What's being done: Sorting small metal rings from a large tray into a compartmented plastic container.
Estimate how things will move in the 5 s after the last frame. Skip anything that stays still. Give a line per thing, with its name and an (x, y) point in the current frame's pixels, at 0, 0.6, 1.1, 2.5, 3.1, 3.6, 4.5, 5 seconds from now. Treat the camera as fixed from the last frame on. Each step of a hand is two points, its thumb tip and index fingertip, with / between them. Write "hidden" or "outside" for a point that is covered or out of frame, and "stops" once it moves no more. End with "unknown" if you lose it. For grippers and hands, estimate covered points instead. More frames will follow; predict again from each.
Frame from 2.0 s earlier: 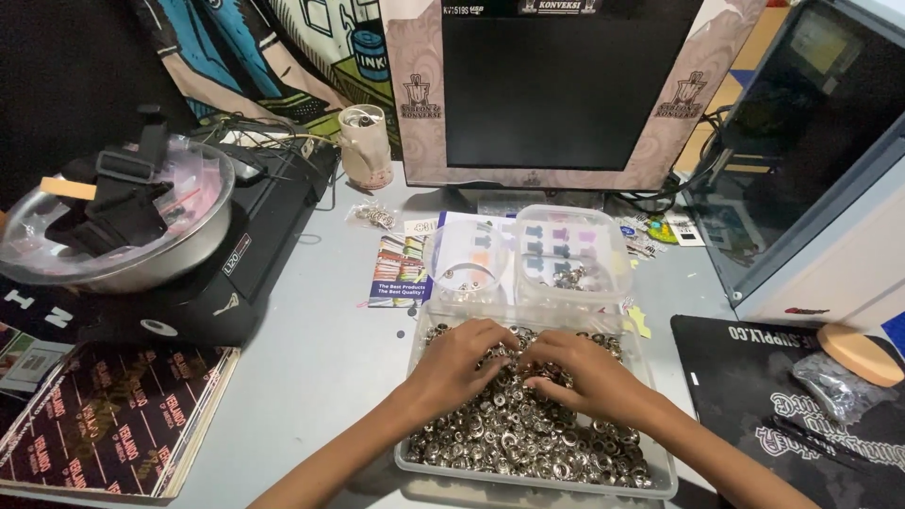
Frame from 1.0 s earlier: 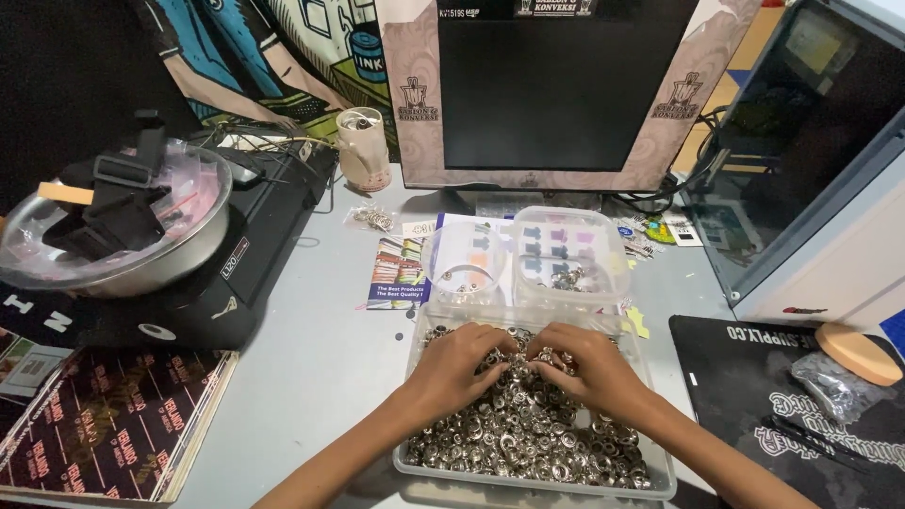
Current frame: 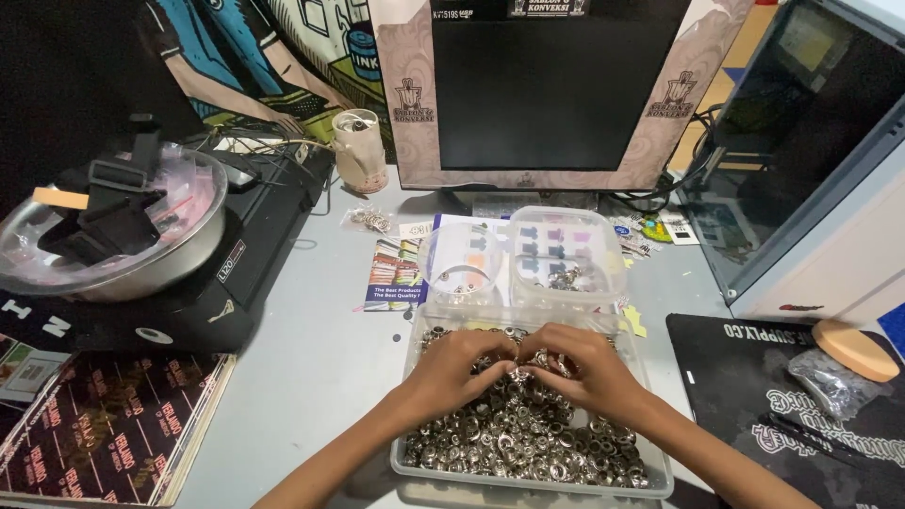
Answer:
small silver metal ring: hidden hidden hidden hidden (517, 363) (449, 282) hidden hidden
left hand: (510, 369)/(518, 357) (523, 372)/(521, 343) (517, 365)/(514, 357) (503, 377)/(509, 364) (513, 375)/(517, 360) (449, 284)/(447, 276) (516, 375)/(519, 361) (514, 362)/(513, 351)

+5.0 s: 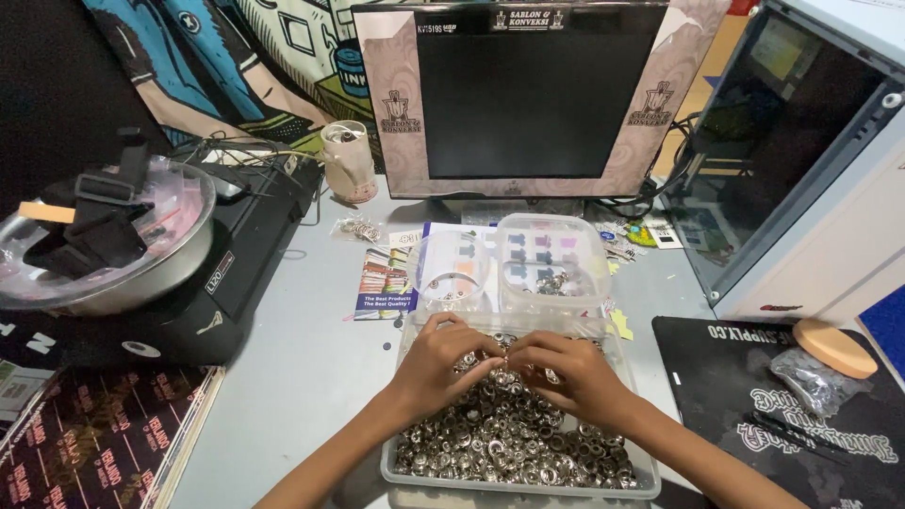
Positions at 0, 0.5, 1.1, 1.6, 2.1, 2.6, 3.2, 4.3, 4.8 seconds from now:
small silver metal ring: hidden hidden hidden hidden hidden hidden (508, 364) (502, 357) (539, 291)
left hand: (502, 366)/(501, 355) (503, 379)/(502, 365) (491, 397)/(496, 390) (486, 381)/(493, 372) (483, 368)/(486, 363) (484, 372)/(489, 364) (500, 379)/(500, 365) (498, 368)/(500, 356) (493, 371)/(496, 348)
right hand: (518, 378)/(507, 372) (519, 361)/(516, 354) (541, 334)/(548, 278) (505, 440)/(497, 423) (526, 355)/(530, 351) (531, 368)/(527, 362) (521, 373)/(510, 363) (517, 379)/(508, 369) (545, 332)/(538, 291)

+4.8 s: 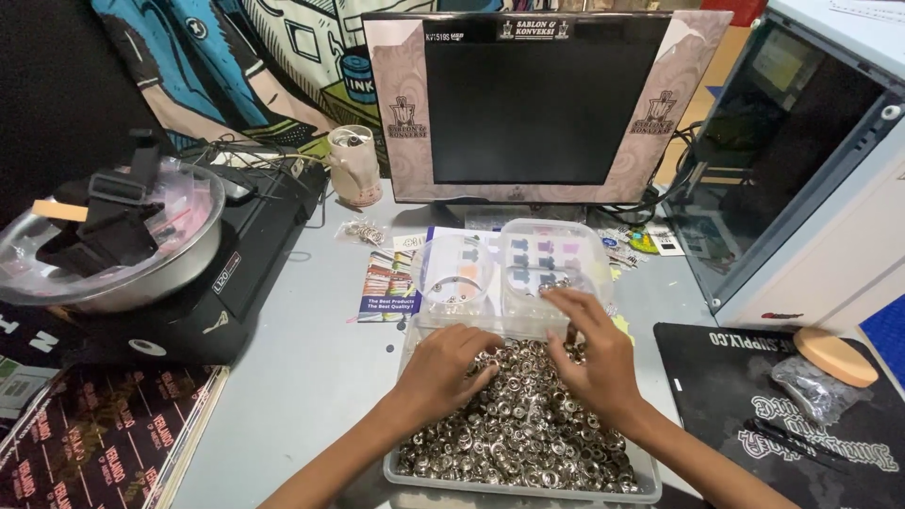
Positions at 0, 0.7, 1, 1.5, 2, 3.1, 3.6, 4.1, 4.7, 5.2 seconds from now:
small silver metal ring: hidden hidden hidden (525, 359) (523, 355) (509, 375) (491, 348) (439, 289) hidden hidden
left hand: (497, 372)/(500, 350) (469, 384)/(492, 370) (474, 382)/(482, 369) (480, 377)/(483, 369) (494, 384)/(493, 372) (504, 387)/(504, 370) (488, 353)/(491, 345) (439, 297)/(438, 283) (478, 350)/(480, 352) (477, 360)/(478, 357)
right hand: (549, 335)/(542, 294) (519, 427)/(512, 416) (526, 398)/(522, 393) (524, 364)/(524, 358) (530, 363)/(518, 348) (516, 376)/(515, 375) (518, 373)/(508, 365) (506, 451)/(497, 425) (529, 403)/(524, 397) (525, 394)/(511, 377)

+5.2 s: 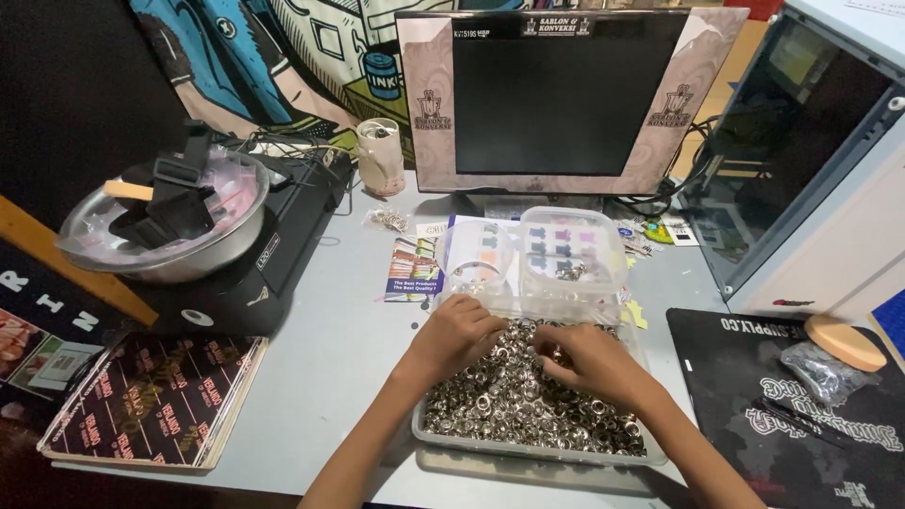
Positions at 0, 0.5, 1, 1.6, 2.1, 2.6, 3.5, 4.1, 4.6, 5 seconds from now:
small silver metal ring: hidden (522, 355) (523, 349) (464, 274) (466, 277) (474, 283) hidden hidden hidden hidden
small silver metal ring: hidden hidden hidden hidden hidden hidden hidden (529, 329) (529, 331) (572, 270)
left hand: (499, 333)/(500, 330) (513, 362)/(519, 348) (515, 352)/(515, 346) (462, 277)/(457, 274) (466, 282)/(460, 273) (473, 285)/(470, 279) (512, 324)/(516, 315) (523, 331)/(521, 327) (524, 333)/(525, 323) (517, 339)/(517, 328)
right hand: (544, 363)/(531, 348) (535, 361)/(526, 349) (535, 356)/(527, 344) (559, 341)/(558, 338) (565, 339)/(572, 331) (516, 401)/(504, 371) (551, 335)/(549, 330) (540, 338)/(528, 326) (541, 341)/(531, 332) (575, 302)/(573, 272)

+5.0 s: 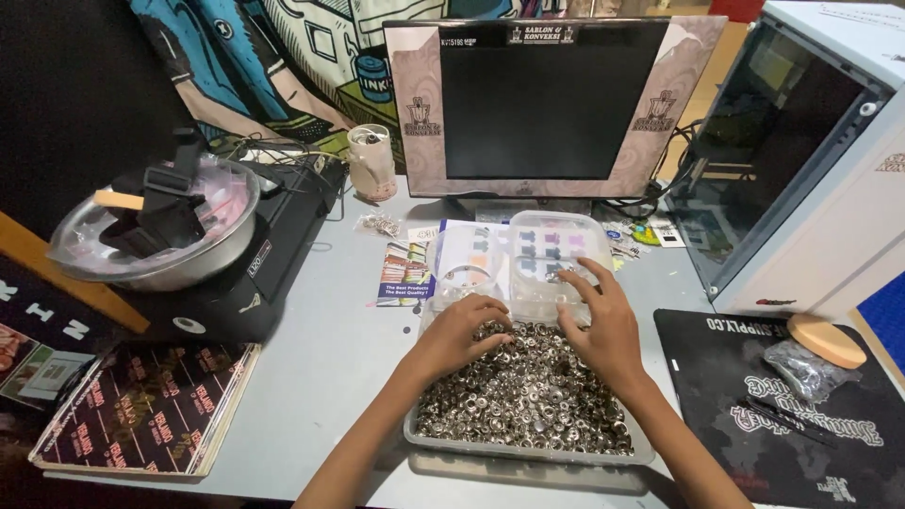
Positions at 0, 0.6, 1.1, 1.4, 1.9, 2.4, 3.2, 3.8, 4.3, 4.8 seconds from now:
small silver metal ring: hidden hidden hidden hidden hidden hidden hidden (526, 335) (541, 329) (563, 271)
left hand: (506, 343)/(506, 331) (506, 399)/(507, 336) (507, 415)/(468, 366) (506, 415)/(466, 385) (514, 447)/(506, 354) (504, 360)/(509, 342) (511, 358)/(515, 337) (520, 345)/(521, 336) (505, 349)/(506, 335) (508, 369)/(503, 362)
right hand: (562, 306)/(559, 276) (534, 368)/(527, 340) (559, 385)/(569, 387) (544, 398)/(560, 402) (513, 386)/(506, 385) (527, 346)/(520, 348) (530, 339)/(521, 310) (529, 336)/(521, 329) (545, 327)/(534, 324) (569, 290)/(563, 270)

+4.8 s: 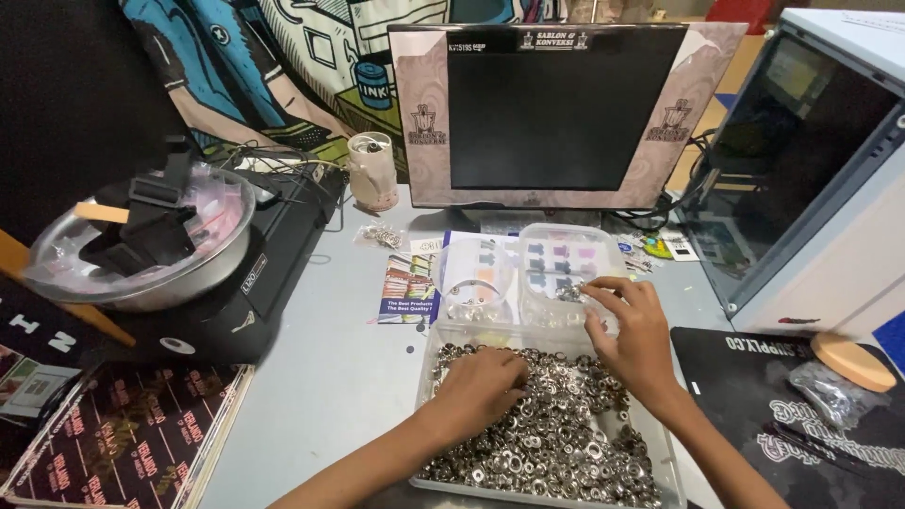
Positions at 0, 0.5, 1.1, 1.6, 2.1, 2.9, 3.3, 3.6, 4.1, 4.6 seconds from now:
left hand: (522, 395)/(516, 387) (517, 381)/(520, 376) (524, 346)/(524, 331) (526, 352)/(530, 331) (535, 353)/(535, 341) (461, 270)/(460, 260) (525, 397)/(520, 360) (499, 413)/(501, 381) (528, 361)/(526, 348) (529, 370)/(529, 352)
right hand: (587, 310)/(581, 289) (534, 373)/(535, 365) (535, 349)/(539, 347) (538, 348)/(529, 343) (537, 351)/(542, 345) (559, 367)/(548, 352) (540, 374)/(534, 364) (531, 401)/(535, 388) (543, 372)/(526, 354) (534, 368)/(523, 362)

